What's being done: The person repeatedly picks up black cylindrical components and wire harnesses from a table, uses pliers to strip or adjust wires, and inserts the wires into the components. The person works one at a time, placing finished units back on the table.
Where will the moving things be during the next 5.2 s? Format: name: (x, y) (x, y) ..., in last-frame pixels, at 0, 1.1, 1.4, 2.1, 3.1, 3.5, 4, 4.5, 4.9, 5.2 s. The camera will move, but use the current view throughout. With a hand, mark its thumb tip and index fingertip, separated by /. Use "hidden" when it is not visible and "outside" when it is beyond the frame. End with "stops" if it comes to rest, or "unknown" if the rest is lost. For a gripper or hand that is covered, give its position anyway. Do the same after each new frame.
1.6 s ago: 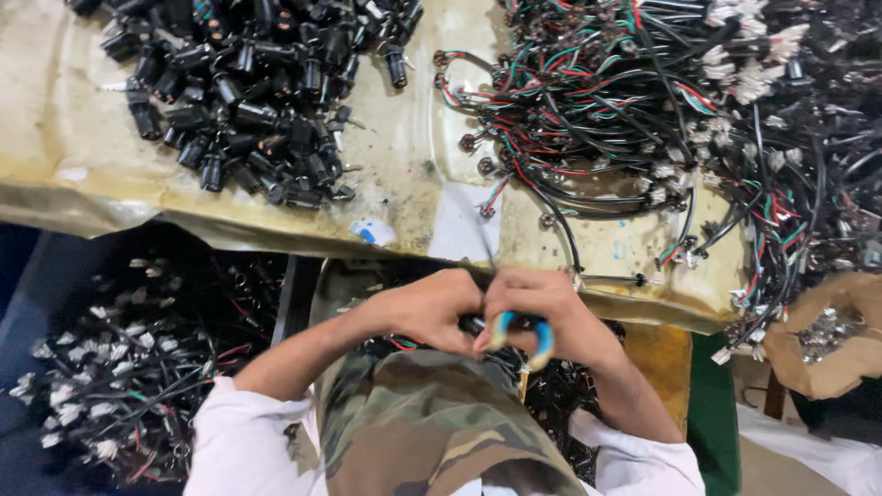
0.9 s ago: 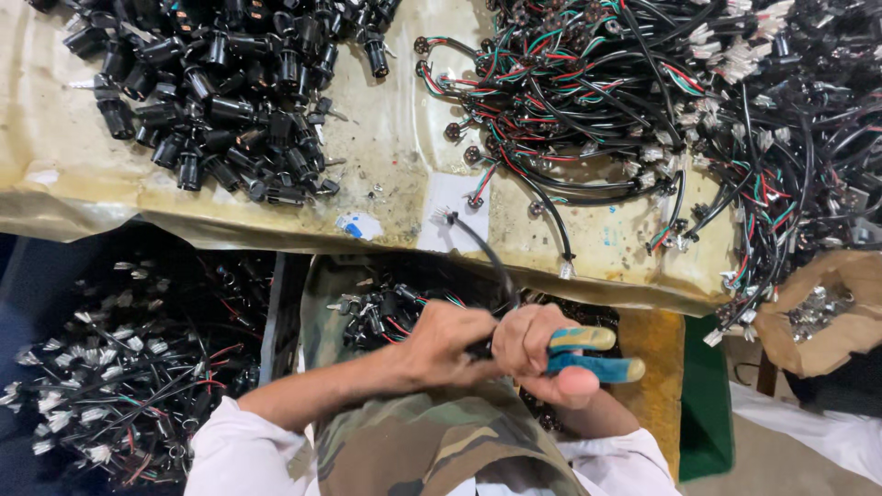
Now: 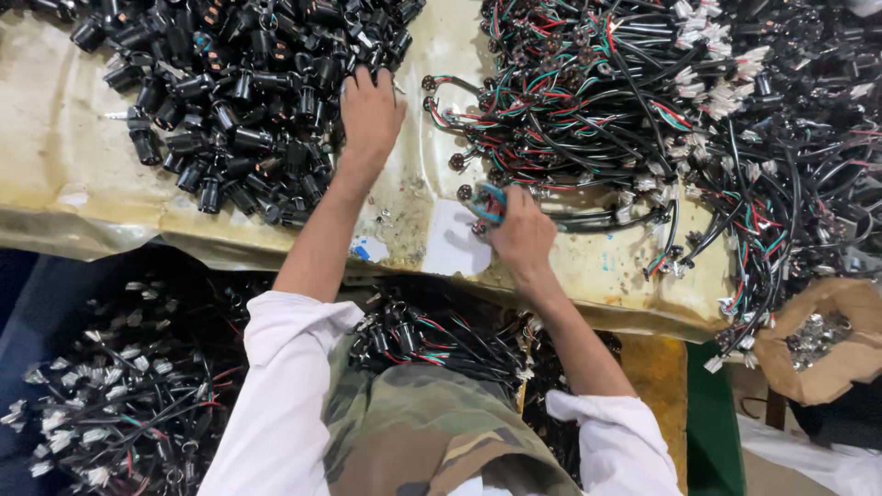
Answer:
blue-handled pliers: (488, 204) (455, 258) (488, 325) (589, 354) (557, 328) (550, 362) (588, 342) (639, 414) (681, 409) (584, 300)
black cylindrical switch: hidden (416, 279) (440, 335) (487, 375) hidden hidden hidden hidden hidden hidden
black wire harness: (572, 225) (500, 193) (461, 249) (496, 296) (504, 358) hidden hidden hidden hidden hidden
black wire harness: hidden hidden (499, 249) (499, 249) (499, 249) (507, 235) (546, 209) stops
black wire harness: hidden hidden hidden hidden hidden hidden (561, 335) (598, 387) (592, 369) (515, 281)
switch with attached cable: hidden hidden hidden hidden hidden hidden hidden (527, 358) (508, 352) (458, 287)
left hand: (403, 99)/(389, 74) (450, 294)/(433, 266) (463, 355)/(456, 336) (514, 395)/(500, 378) (469, 372)/(480, 358) (499, 304)/(494, 301) (578, 267)/(580, 250) (493, 367)/(497, 358) (487, 356)/(479, 328) (470, 315)/(483, 297)
right hand: (493, 215)/(506, 201) (455, 271)/(461, 247) (469, 338)/(476, 317) (599, 366)/(553, 375) (537, 313)/(567, 316) (528, 363)/(533, 346) (569, 338)/(575, 330) (617, 396)/(615, 387) (628, 384)/(627, 366) (539, 295)/(535, 278)

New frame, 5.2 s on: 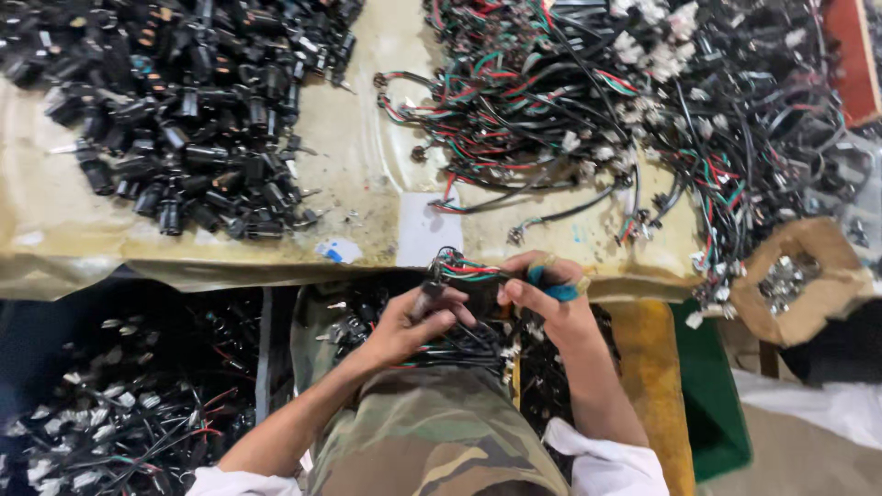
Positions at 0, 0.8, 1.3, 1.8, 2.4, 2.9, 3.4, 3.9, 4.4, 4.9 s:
blue-handled pliers: (557, 285) (620, 232) (603, 229) (599, 239) (604, 250) (604, 255) (610, 253) (486, 251) (401, 259) (413, 247)
black wire harness: (489, 274) (572, 267) (579, 220) (568, 221) (576, 232) (572, 237) (569, 228) (453, 188) (473, 202) (481, 202)
switch with attached cable: (434, 287) (434, 299) (441, 344) (503, 314) (490, 323) (370, 241) (439, 346) hidden hidden hidden
left hand: (449, 313)/(462, 294) (405, 317)/(426, 287) (424, 373)/(416, 361) (491, 330)/(485, 305) (476, 324)/(472, 317) (395, 274)/(391, 273) (408, 361)/(415, 341) (178, 207)/(101, 175) (283, 199)/(238, 178) (338, 195)/(318, 174)
right hand: (512, 285)/(508, 269) (594, 211)/(598, 203) (573, 224)/(577, 209) (565, 232)/(569, 220) (574, 243)/(579, 228) (574, 251)/(580, 236) (583, 229)/(579, 218) (457, 248)/(469, 235) (414, 254)/(407, 245) (430, 264)/(417, 233)

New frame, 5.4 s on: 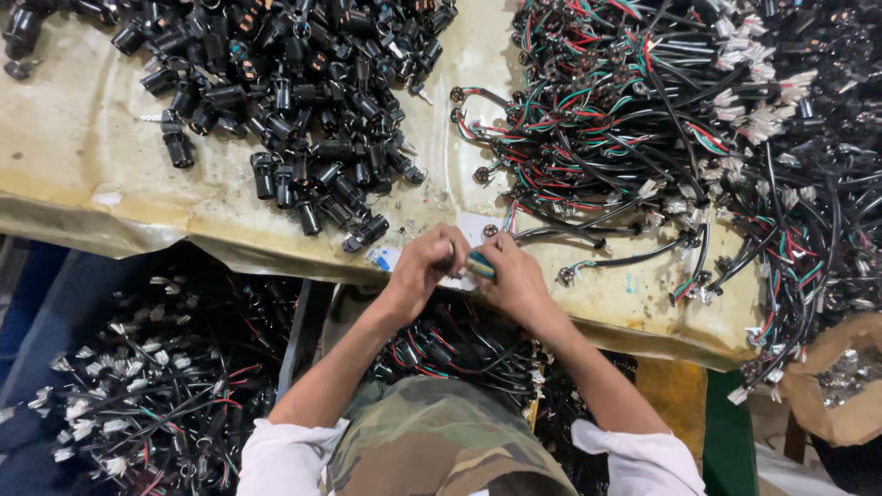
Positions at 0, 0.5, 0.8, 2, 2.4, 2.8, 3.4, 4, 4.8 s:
blue-handled pliers: (480, 265) (498, 268) (519, 346) (541, 212) (454, 258) (461, 252) (714, 263) (576, 344) (594, 274)
black wire harness: (579, 225) (579, 225) (579, 225) (523, 224) (561, 221) (572, 230) (556, 215) (501, 273) (530, 363)
black wire harness: (549, 233) (551, 236) (491, 263) (479, 350) hidden hidden hidden hidden hidden
black cylindrical switch: (444, 255) (446, 267) (476, 345) hidden hidden hidden hidden hidden hidden
black cylindrical switch: (367, 233) (367, 233) (367, 233) (367, 233) (366, 218) (412, 257) (456, 308) (467, 334) (469, 379)
left hand: (439, 242)/(459, 258) (466, 281)/(472, 266) (480, 371)/(471, 349) (429, 368)/(446, 336) (389, 229)/(377, 207) (438, 262)/(417, 236) (485, 333)/(482, 317) (482, 342)/(482, 328) (480, 400)/(495, 386)
right hand: (476, 276)/(477, 256) (492, 280)/(495, 259) (505, 351)/(503, 334) (526, 205)/(519, 196) (462, 256)/(462, 243) (478, 263)/(466, 236) (653, 249)/(652, 266) (534, 350)/(532, 331) (576, 264)/(573, 285)

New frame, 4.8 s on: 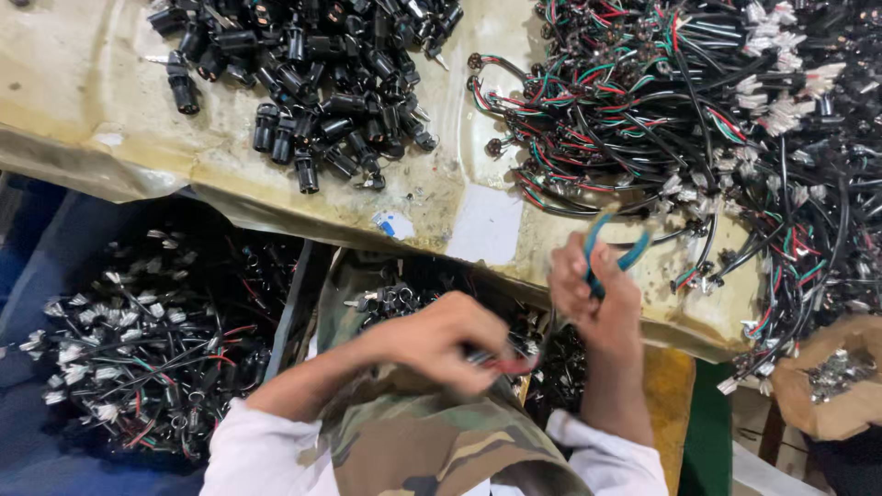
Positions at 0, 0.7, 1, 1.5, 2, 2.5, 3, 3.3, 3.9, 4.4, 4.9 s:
blue-handled pliers: (606, 259) (595, 250) (491, 237) (574, 278) (535, 300) (568, 320) (490, 303) (507, 301) (583, 282) (523, 295) (627, 364)
black cylindrical switch: hidden (375, 128) (388, 112) (471, 259) (477, 303) (492, 307) (436, 306) (437, 312) (462, 279) (460, 304) (500, 374)
black wire harness: hidden (620, 179) (575, 208) (586, 207) (465, 257) (472, 257) (457, 238) (454, 234) (513, 263) (508, 230) (536, 285)
left hand: (482, 379)/(497, 366) (397, 134)/(365, 118) (405, 127)/(386, 101) (490, 281)/(501, 256) (499, 326)/(496, 307) (503, 331)/(497, 307) (464, 331)/(456, 316) (457, 327)/(452, 306) (493, 302)/(489, 283) (484, 325)/(477, 310) (518, 395)/(499, 369)
right hand: (588, 247)/(583, 269) (550, 233)/(563, 231) (491, 255)/(497, 222) (520, 262)/(536, 252) (492, 287)/(509, 283) (518, 307)/(528, 301) (451, 287)/(462, 284) (466, 294)/(476, 285) (590, 256)/(585, 251) (477, 306)/(488, 291) (654, 391)/(586, 384)

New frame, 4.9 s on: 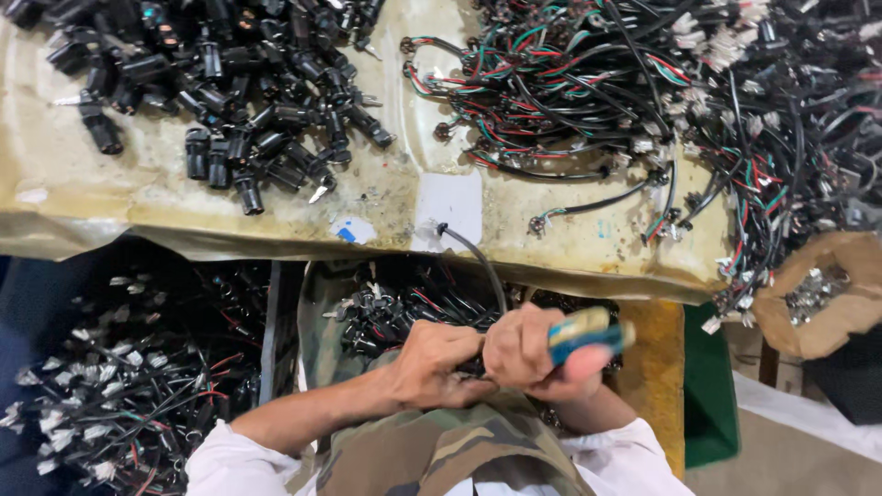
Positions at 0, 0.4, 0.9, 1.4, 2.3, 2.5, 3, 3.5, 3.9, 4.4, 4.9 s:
blue-handled pliers: (584, 338) (599, 296) (584, 185) (633, 162) (564, 260) (578, 268) (499, 288) (563, 307) (524, 173) (515, 173) (472, 237)
black cylindrical switch: (471, 365) (478, 377) (374, 383) hidden hidden hidden hidden hidden hidden hidden hidden
black wire harness: (489, 271) (494, 275) (413, 406) hidden hidden hidden hidden hidden hidden hidden hidden
black cylindrical switch: hidden hidden hidden hidden (427, 251) (441, 258) (446, 299) (463, 347) hidden hidden hidden
black wire harness: hidden hidden hidden (565, 165) (515, 199) (529, 197) (480, 213) (486, 253) (452, 318) hidden hidden
black cylindrical switch: hidden hidden hidden hidden hidden hidden hidden hidden hidden (343, 109) (382, 216)
black wire harness: hidden hidden hidden hidden hidden hidden hidden hidden (500, 154) (494, 152) (507, 192)
left hand: (493, 382)/(469, 361) (492, 386)/(479, 366) (391, 410)/(402, 406) (355, 180)/(375, 160) (452, 264)/(442, 227) (455, 279)/(470, 250) (471, 318)/(470, 296) (482, 364)/(471, 347) (411, 359)/(426, 327) (355, 120)/(337, 99) (398, 232)/(371, 205)
right hand: (612, 362)/(550, 363) (652, 315)/(572, 343) (545, 174)/(559, 174) (586, 142)/(576, 152) (492, 253)/(510, 238) (504, 260)/(527, 249) (466, 295)/(482, 285) (560, 321)/(527, 334) (517, 163)/(516, 148) (513, 170)/(505, 155) (450, 234)/(458, 225)

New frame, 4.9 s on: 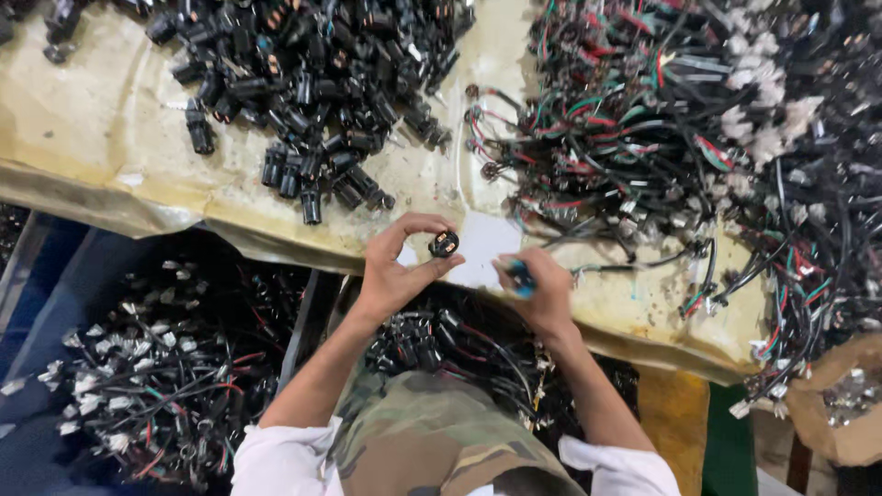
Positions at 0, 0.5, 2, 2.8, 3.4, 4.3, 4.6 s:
blue-handled pliers: (518, 277) (502, 256) (611, 321) (571, 239) (494, 253) (537, 332) (545, 328)
black cylindrical switch: (444, 244) (451, 287) (496, 380) hidden hidden hidden hidden
black wire harness: (558, 240) (570, 235) (522, 318) hidden hidden hidden hidden
black cylindrical switch: hidden hidden hidden (435, 132) (448, 249) (478, 337) (480, 333)
black wire harness: hidden hidden hidden (602, 233) (588, 218) (516, 252) (510, 275)
left hand: (455, 260)/(436, 232) (459, 298)/(460, 281) (494, 409)/(498, 392) (434, 144)/(430, 127) (453, 261)/(461, 249) (488, 360)/(497, 338) (498, 354)/(497, 331)
right hand: (497, 270)/(507, 264) (508, 272)/(512, 244) (612, 328)/(582, 340) (551, 240)/(559, 224) (498, 262)/(506, 237) (507, 348)/(513, 330) (507, 334)/(525, 332)

